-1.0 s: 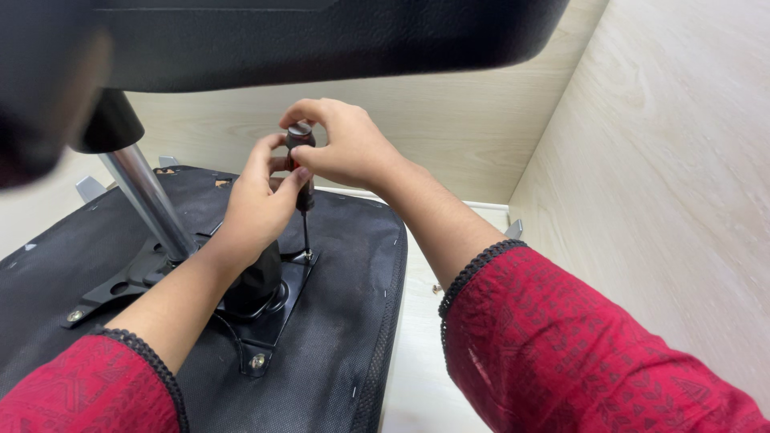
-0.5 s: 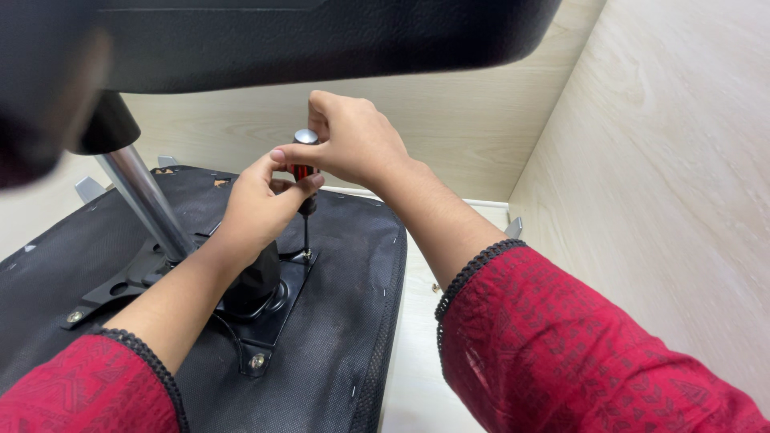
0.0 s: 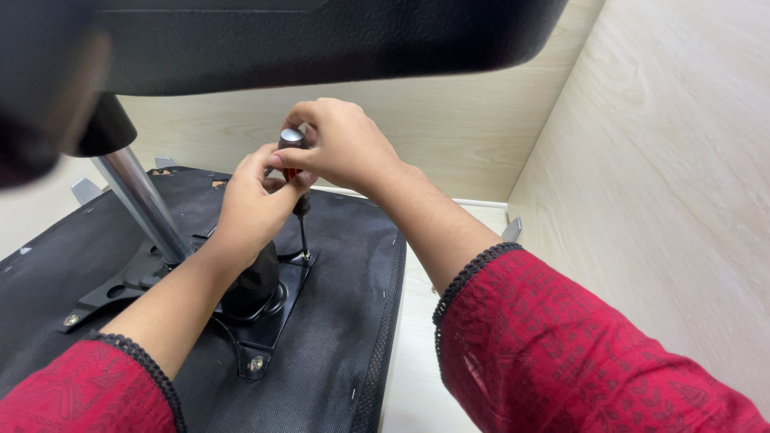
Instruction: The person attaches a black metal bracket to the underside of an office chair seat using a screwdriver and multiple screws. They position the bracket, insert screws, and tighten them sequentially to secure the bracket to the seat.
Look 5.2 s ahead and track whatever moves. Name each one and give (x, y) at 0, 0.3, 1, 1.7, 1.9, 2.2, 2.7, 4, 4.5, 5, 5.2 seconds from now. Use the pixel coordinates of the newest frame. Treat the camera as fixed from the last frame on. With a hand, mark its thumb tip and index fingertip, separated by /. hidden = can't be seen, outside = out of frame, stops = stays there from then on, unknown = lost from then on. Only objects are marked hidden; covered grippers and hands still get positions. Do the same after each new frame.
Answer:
left hand: (315, 171)/(303, 154) (302, 166)/(286, 141) (299, 161)/(293, 143) (309, 176)/(293, 163) (300, 167)/(285, 143) (314, 176)/(301, 166) (310, 172)/(298, 157) (306, 184)/(303, 167) (302, 178)/(301, 166) (254, 169)/(264, 147) (237, 171)/(256, 154)
right hand: (282, 163)/(297, 135) (287, 142)/(287, 116) (291, 147)/(286, 120) (278, 153)/(288, 126) (294, 156)/(280, 110) (278, 157)/(285, 131) (278, 161)/(286, 127) (280, 159)/(289, 128) (302, 162)/(287, 136) (284, 158)/(300, 140) (299, 156)/(293, 130)

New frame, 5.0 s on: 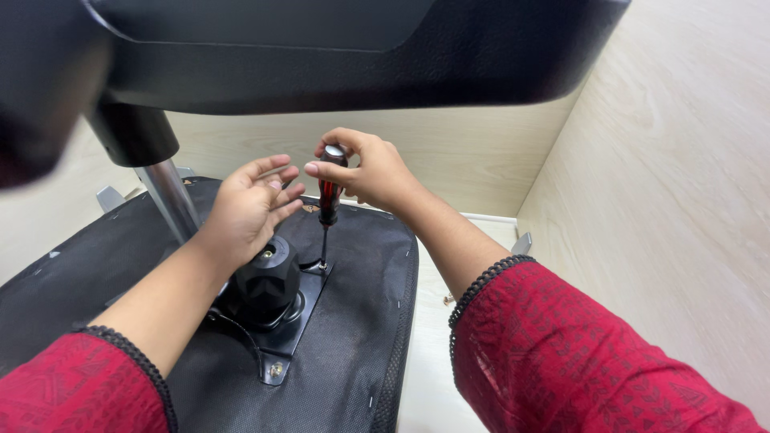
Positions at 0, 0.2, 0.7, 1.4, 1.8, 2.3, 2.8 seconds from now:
left hand: (278, 181)/(288, 161) (263, 183)/(280, 168) (261, 206)/(278, 195) (301, 211)/(311, 200) (329, 202)/(324, 177) stops
right hand: (308, 172)/(322, 155) (322, 171)/(316, 145) (305, 174)/(305, 154) (317, 181)/(317, 144) (312, 170)/(330, 160) (299, 176)/(333, 171) (296, 180)/(339, 165)

